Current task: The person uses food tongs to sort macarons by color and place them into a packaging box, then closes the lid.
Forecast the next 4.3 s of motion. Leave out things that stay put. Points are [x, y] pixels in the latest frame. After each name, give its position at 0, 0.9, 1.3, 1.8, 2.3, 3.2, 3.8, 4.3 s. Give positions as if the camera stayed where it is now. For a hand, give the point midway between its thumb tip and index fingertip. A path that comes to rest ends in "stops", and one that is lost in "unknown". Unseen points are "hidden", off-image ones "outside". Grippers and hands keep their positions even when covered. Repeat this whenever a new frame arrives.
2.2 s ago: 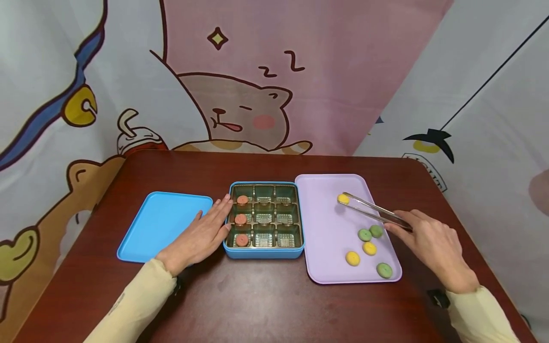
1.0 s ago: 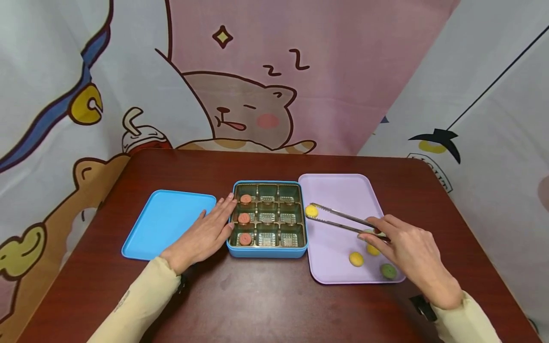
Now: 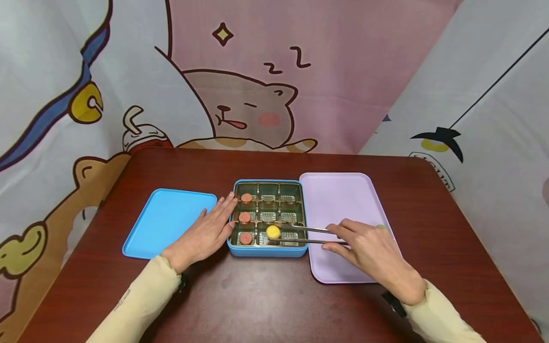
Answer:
metal food tongs: [312, 235] [307, 234] [306, 232] [306, 232] [335, 224] [381, 226] [395, 235] [402, 244]
right hand: [331, 240] [325, 237] [325, 234] [328, 235] [358, 234] [408, 240] [422, 249] [427, 256]

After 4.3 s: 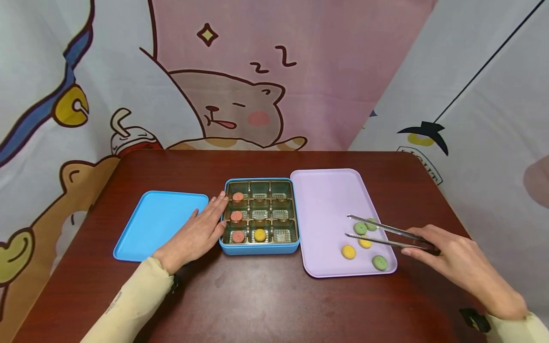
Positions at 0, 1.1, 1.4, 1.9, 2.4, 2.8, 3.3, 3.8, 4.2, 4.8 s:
metal food tongs: [390, 236] [392, 254] [391, 253] [390, 252] [376, 239] [359, 226] [330, 208] [304, 205] [297, 206] [294, 207]
yellow macaron: [348, 252] [348, 252] [349, 252] [348, 250] [336, 236] [322, 223] [292, 205] [269, 204] [262, 206] [260, 208]
right hand: [414, 247] [413, 260] [414, 259] [412, 257] [399, 246] [384, 234] [352, 215] [324, 211] [315, 212] [311, 210]

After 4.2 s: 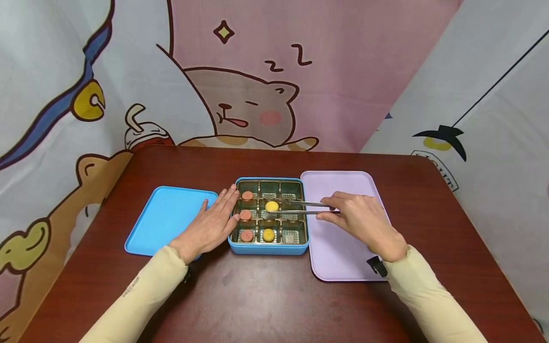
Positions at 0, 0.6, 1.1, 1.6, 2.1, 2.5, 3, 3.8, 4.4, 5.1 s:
metal food tongs: [307, 208] [304, 208] [304, 208] [313, 208] [350, 211] [368, 218] [386, 229] [405, 238] [418, 249] [423, 259]
right hand: [325, 214] [322, 212] [323, 212] [337, 215] [376, 223] [394, 232] [413, 243] [433, 252] [444, 262] [449, 272]

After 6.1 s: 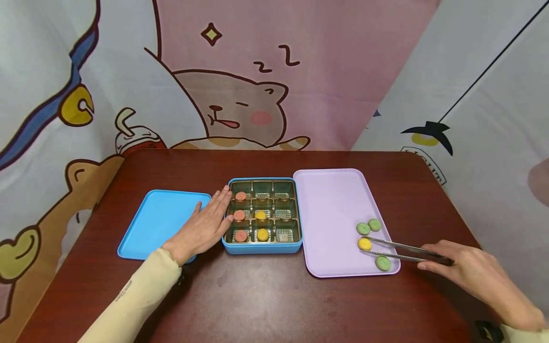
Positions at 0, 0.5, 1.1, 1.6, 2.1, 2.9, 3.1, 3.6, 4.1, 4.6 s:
metal food tongs: [407, 252] [403, 247] [379, 229] [348, 205] [316, 189] [295, 190] [294, 190] [292, 189] [303, 188] [327, 190]
yellow macaron: [365, 244] [362, 239] [339, 223] [311, 201] [282, 185] [265, 187] [264, 189] [262, 191] stops
right hand: [429, 263] [425, 255] [400, 238] [370, 214] [337, 195] [314, 194] [312, 194] [310, 194] [322, 193] [348, 200]

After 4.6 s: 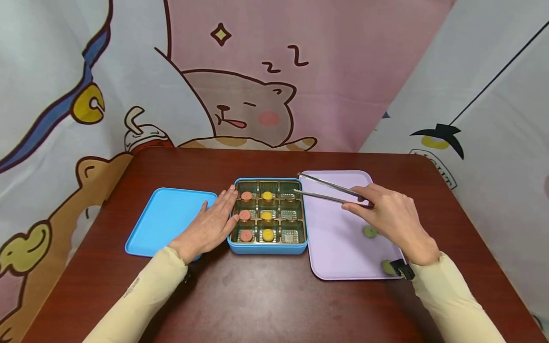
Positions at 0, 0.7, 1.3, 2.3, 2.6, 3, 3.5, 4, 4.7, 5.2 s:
metal food tongs: [334, 191] [368, 201] [394, 223] [406, 244] [405, 243] [405, 246] [405, 247] [406, 248] [394, 236] [374, 230]
green macaron: [370, 232] [370, 232] [370, 232] [370, 232] [370, 232] [367, 235] [367, 235] [368, 235] [354, 224] [335, 221]
right hand: [355, 203] [390, 214] [420, 237] [431, 257] [429, 257] [428, 258] [431, 260] [429, 259] [416, 247] [397, 241]

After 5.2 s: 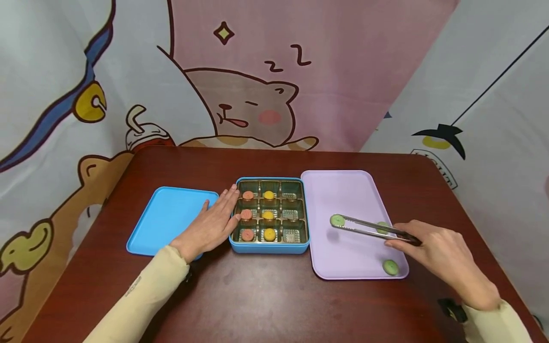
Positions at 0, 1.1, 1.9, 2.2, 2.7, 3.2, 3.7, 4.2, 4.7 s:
metal food tongs: [376, 230] [349, 227] [334, 230] [333, 230] [331, 230] [330, 230] [331, 230] [344, 228] [383, 227]
green macaron: [337, 220] [311, 222] [297, 229] [296, 229] [295, 230] [294, 231] [294, 231] [293, 237] [293, 237]
right hand: [399, 241] [370, 236] [356, 236] [355, 235] [353, 235] [353, 235] [354, 235] [367, 235] [406, 241]

